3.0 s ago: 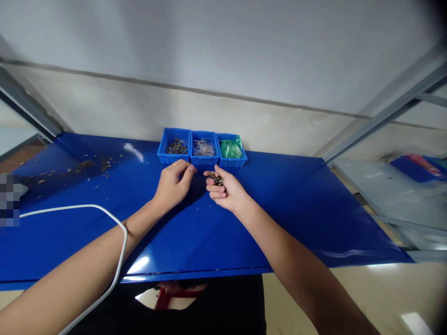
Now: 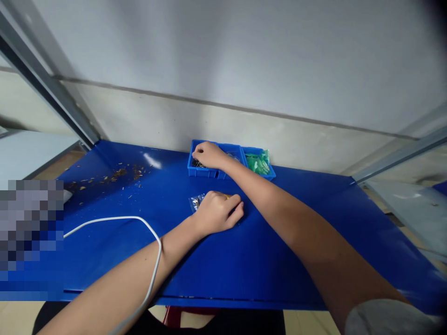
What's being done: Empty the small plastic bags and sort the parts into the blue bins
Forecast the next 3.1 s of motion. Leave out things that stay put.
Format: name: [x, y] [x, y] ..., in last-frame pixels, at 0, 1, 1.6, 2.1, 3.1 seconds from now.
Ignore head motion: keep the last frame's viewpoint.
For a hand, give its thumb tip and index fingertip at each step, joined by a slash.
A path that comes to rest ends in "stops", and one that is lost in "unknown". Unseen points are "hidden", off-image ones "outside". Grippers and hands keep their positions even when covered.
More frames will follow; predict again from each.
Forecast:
small clear plastic bag of parts: [196, 202] hidden [233, 190] [233, 194] [232, 199]
left hand: [241, 204]/[232, 215] [241, 209]/[237, 222] [236, 195]/[230, 182] [235, 193]/[229, 193] [236, 197]/[231, 199]

